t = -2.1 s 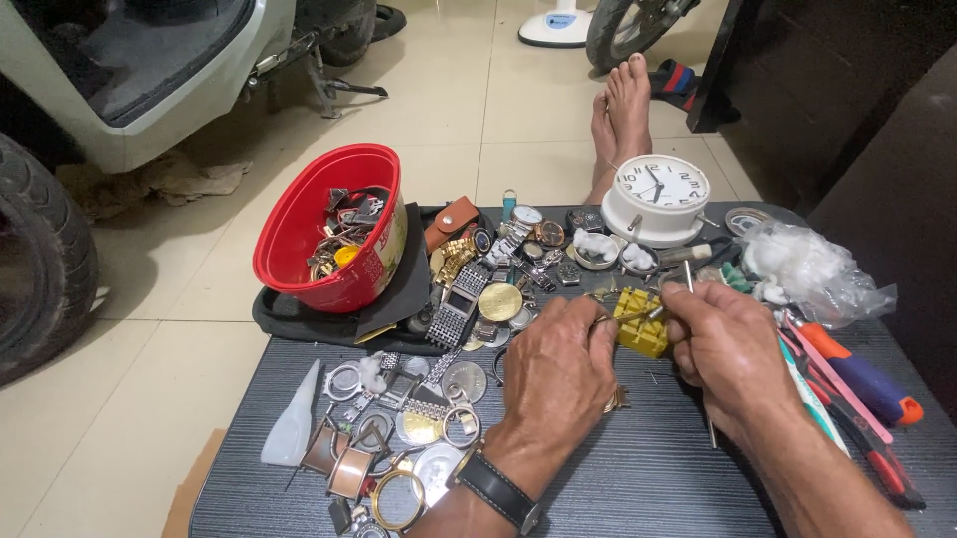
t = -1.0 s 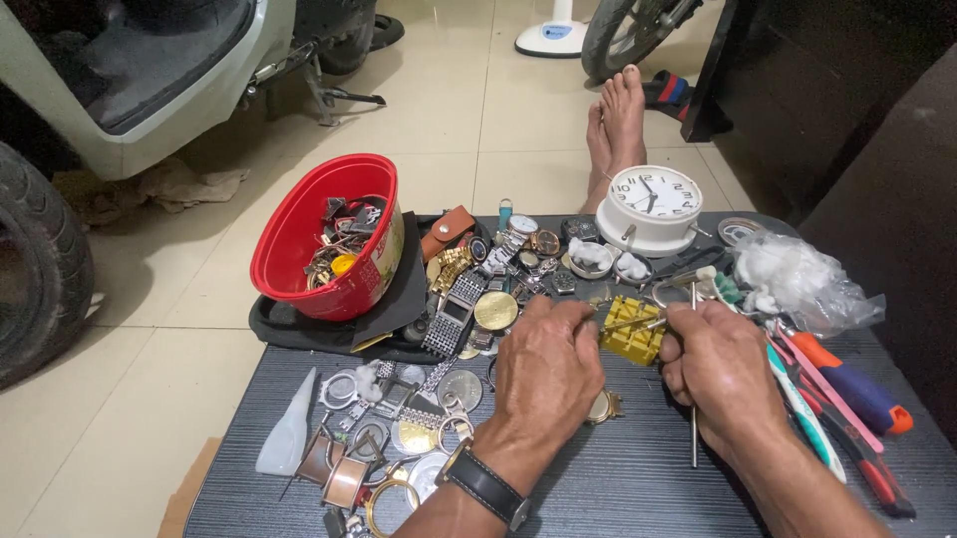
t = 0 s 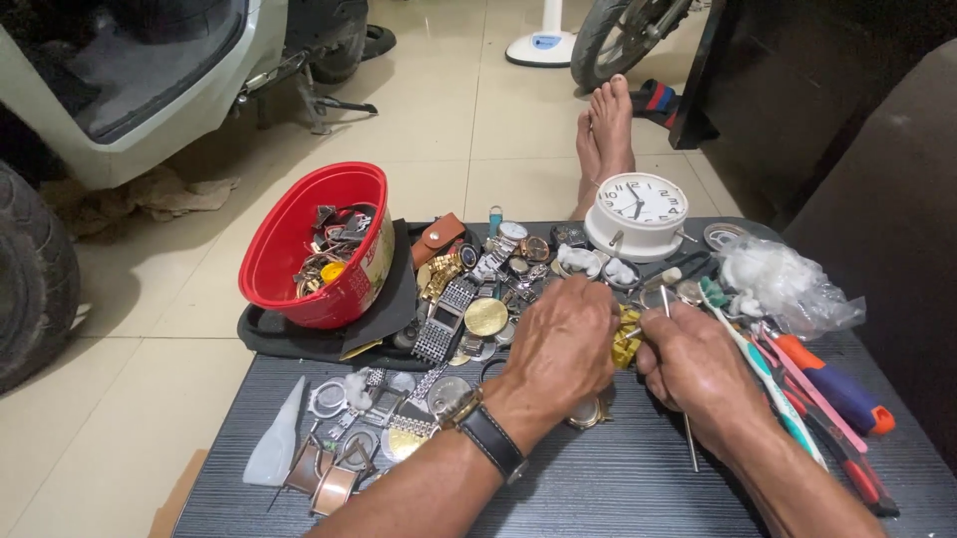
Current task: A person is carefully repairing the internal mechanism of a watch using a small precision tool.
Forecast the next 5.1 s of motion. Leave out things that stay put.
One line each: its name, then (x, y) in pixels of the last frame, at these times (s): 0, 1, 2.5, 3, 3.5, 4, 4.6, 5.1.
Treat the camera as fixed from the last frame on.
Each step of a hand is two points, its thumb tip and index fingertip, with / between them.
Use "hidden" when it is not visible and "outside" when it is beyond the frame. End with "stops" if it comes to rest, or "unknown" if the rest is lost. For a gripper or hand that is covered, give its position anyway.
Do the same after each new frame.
yellow watch band holder block: (625, 336) (629, 340) (607, 343) stops
left hand: (598, 333)/(602, 322) (602, 321)/(614, 318) (582, 338)/(583, 340) (590, 324)/(587, 322) (591, 328)/(594, 320) (589, 324)/(594, 318) (584, 329)/(592, 323) (576, 330)/(589, 319)
right hand: (651, 314)/(642, 340) (642, 333)/(646, 322) (636, 338)/(632, 315) (631, 343)/(621, 324) (635, 331)/(632, 320) (640, 328)/(634, 316) (647, 320)/(639, 321) (660, 325)/(649, 314)

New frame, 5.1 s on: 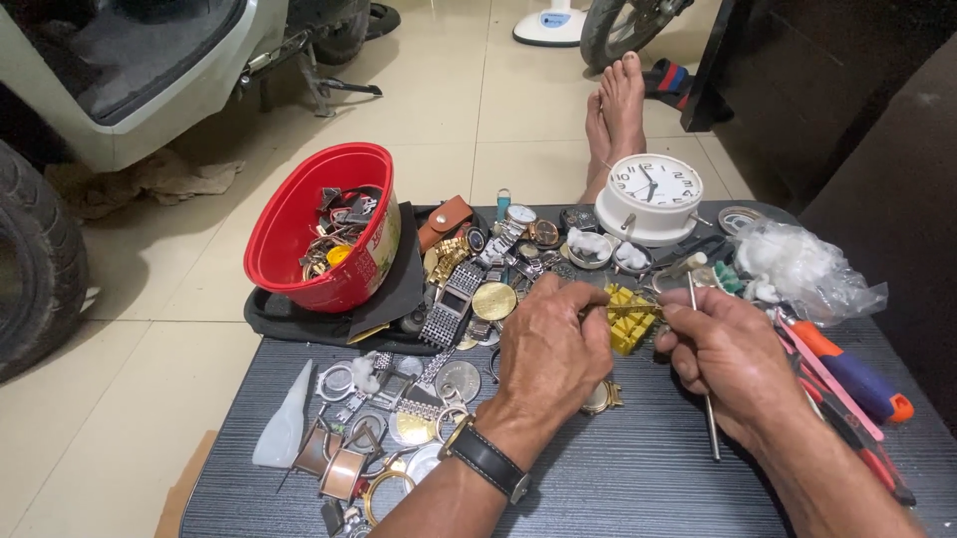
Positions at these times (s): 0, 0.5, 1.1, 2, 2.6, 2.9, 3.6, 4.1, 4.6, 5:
small watchmaker's hammer: (701, 347) (697, 348) (697, 346) (694, 342) (712, 340) (720, 343) (705, 347) (679, 348) stops
yellow watch band holder block: (628, 318) (628, 318) (628, 318) (628, 318) (628, 318) (628, 318) (628, 318) (608, 320) stops
gold metal watch band: (631, 306) (648, 304) (647, 308) (628, 312) (632, 310) (656, 307) (630, 313) (613, 313) (611, 317) (599, 315)
left hand: (589, 313)/(601, 302) (626, 308)/(632, 302) (625, 309)/(635, 302) (597, 306)/(604, 291) (587, 291)/(600, 272) (639, 321)/(649, 287) (586, 297)/(598, 275) (575, 294)/(580, 292) (593, 295)/(591, 298) (572, 298)/(564, 275)
right hand: (674, 309)/(664, 298) (667, 308)/(658, 304) (665, 313)/(658, 301) (656, 312)/(653, 311) (680, 295)/(685, 274) (694, 296)/(673, 289) (666, 303)/(656, 301) (631, 326)/(636, 302) (624, 311)/(633, 315) (605, 317)/(638, 317)

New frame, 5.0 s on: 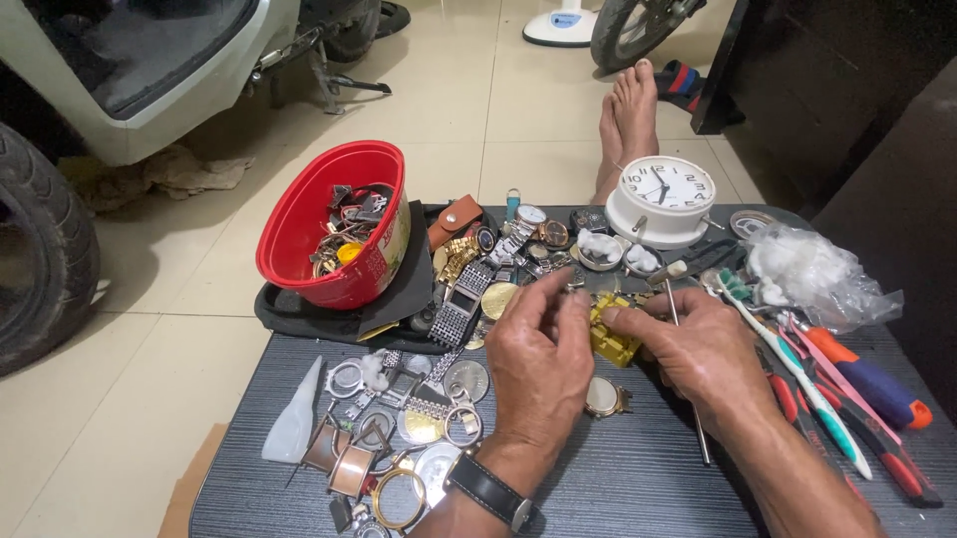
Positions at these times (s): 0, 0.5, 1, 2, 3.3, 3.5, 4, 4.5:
small watchmaker's hammer: (683, 351) (684, 353) (685, 353) (685, 352) (686, 355) (686, 355) (686, 354) (666, 285)
gold metal watch band: (606, 317) (605, 319) (607, 319) (612, 319) (615, 322) (615, 322) (624, 320) (635, 318)
small metal pin punch: (574, 285) (574, 285) (590, 294) (586, 292) (591, 292) (592, 292) (602, 291) (615, 290)
left hand: (580, 300)/(573, 276) (581, 297)/(585, 297) (601, 312)/(571, 271) (593, 307)/(585, 297) (590, 300)/(592, 296) (592, 305)/(593, 297) (598, 304)/(605, 305) (608, 308)/(613, 296)
right hand: (613, 319)/(645, 319) (620, 322)/(638, 320) (618, 320)/(642, 318) (623, 321)/(639, 317) (616, 316)/(646, 317) (622, 323)/(638, 320) (639, 312)/(641, 325) (674, 298)/(665, 289)

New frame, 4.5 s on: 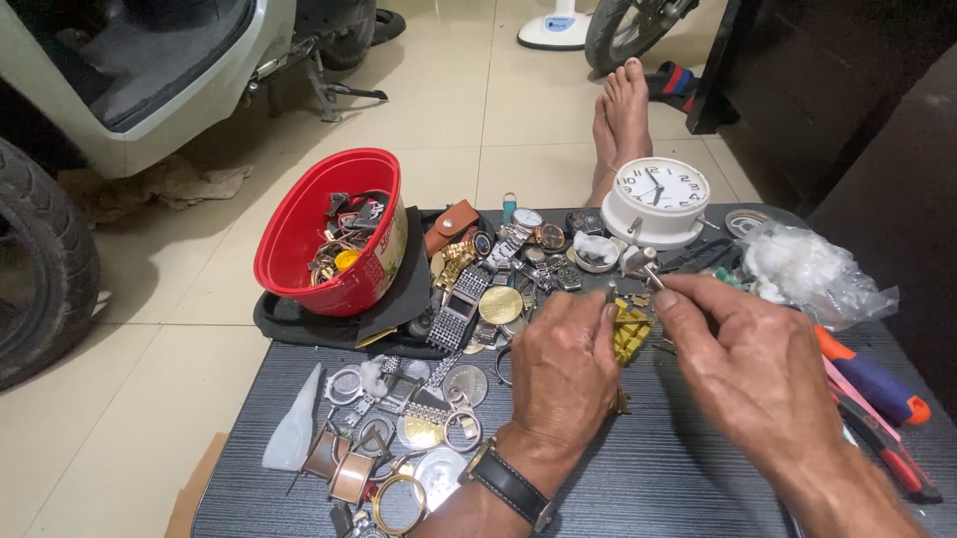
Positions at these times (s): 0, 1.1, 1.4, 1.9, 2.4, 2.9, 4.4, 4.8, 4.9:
small watchmaker's hammer: (662, 288) (683, 250) (662, 283) (683, 251) (685, 358) (692, 371) (681, 352) stops
small metal pin punch: (612, 294) (614, 294) (612, 295) (609, 296) (577, 292) hidden hidden hidden hidden
left hand: (605, 312)/(610, 300) (607, 315)/(615, 306) (606, 316)/(614, 304) (605, 317)/(610, 301) (584, 308)/(587, 306) (586, 301)/(589, 310) (604, 309)/(601, 306) stops
right hand: (670, 302)/(662, 293) (692, 282)/(690, 245) (684, 313)/(674, 288) (695, 280)/(698, 252) (680, 336)/(660, 311) (692, 335)/(658, 329) (679, 332)/(660, 345) stops

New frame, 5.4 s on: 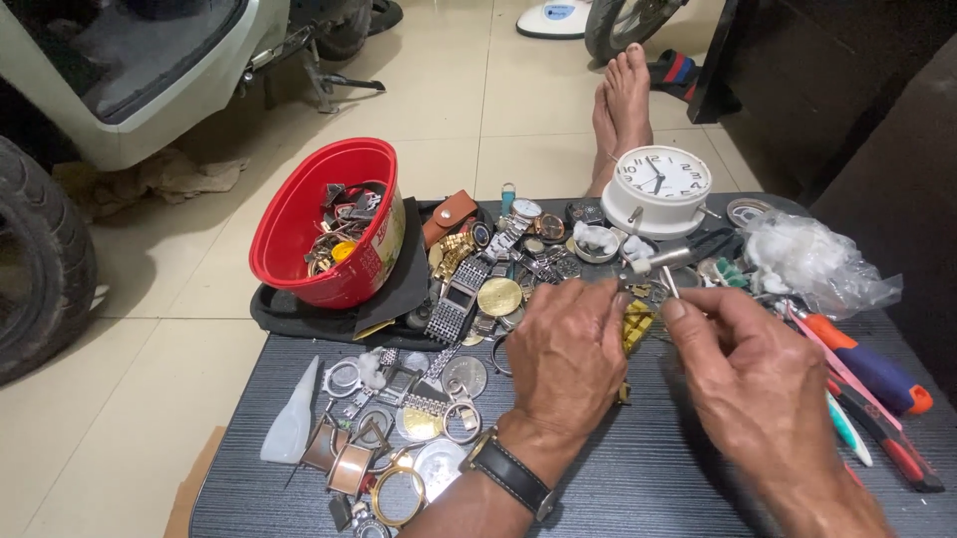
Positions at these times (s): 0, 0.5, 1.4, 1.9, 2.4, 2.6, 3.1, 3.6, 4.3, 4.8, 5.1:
small watchmaker's hammer: (674, 293) (679, 255) (662, 280) (678, 307) (668, 328) (672, 336) (671, 329) (671, 328) (670, 328) (674, 288) (668, 286)
left hand: (618, 299)/(617, 292) (622, 299)/(620, 291) (617, 307)/(615, 305) (585, 293)/(583, 283) (583, 291)/(586, 299) (583, 287)/(586, 297) (584, 290)/(588, 296) (592, 289)/(594, 294) (593, 291)/(593, 294) (613, 299)/(615, 295) (617, 301)/(621, 301)
right hand: (674, 316)/(676, 310) (689, 291)/(685, 270) (677, 311)/(675, 296) (679, 328)/(668, 317) (639, 342)/(671, 322) (643, 349)/(672, 317) (644, 348)/(666, 313) (644, 344)/(668, 317) (644, 342)/(664, 314) (680, 318)/(680, 305) (685, 324)/(680, 298)

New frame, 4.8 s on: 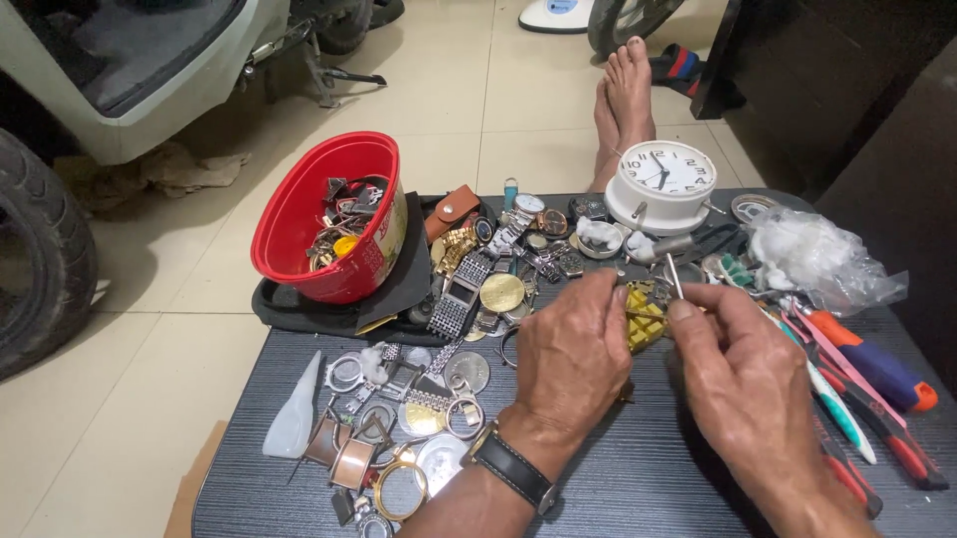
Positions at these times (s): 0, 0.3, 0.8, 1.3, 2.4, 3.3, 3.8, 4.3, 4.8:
small watchmaker's hammer: (677, 284) (671, 282) (710, 240) (708, 232) (676, 270) (669, 292) (663, 292) stops
left hand: (615, 295)/(617, 290) (619, 297)/(623, 297) (620, 298)/(625, 278) (619, 292)/(626, 292) (616, 305)/(621, 299) (622, 296)/(622, 295) (622, 298)/(629, 293) (618, 288)/(623, 279) (625, 287)/(628, 272)
right hand: (683, 314)/(683, 301) (688, 320)/(683, 294) (731, 286)/(730, 243) (728, 285)/(737, 246) (703, 318)/(699, 295) (645, 306)/(657, 302) (642, 311)/(648, 309) stops

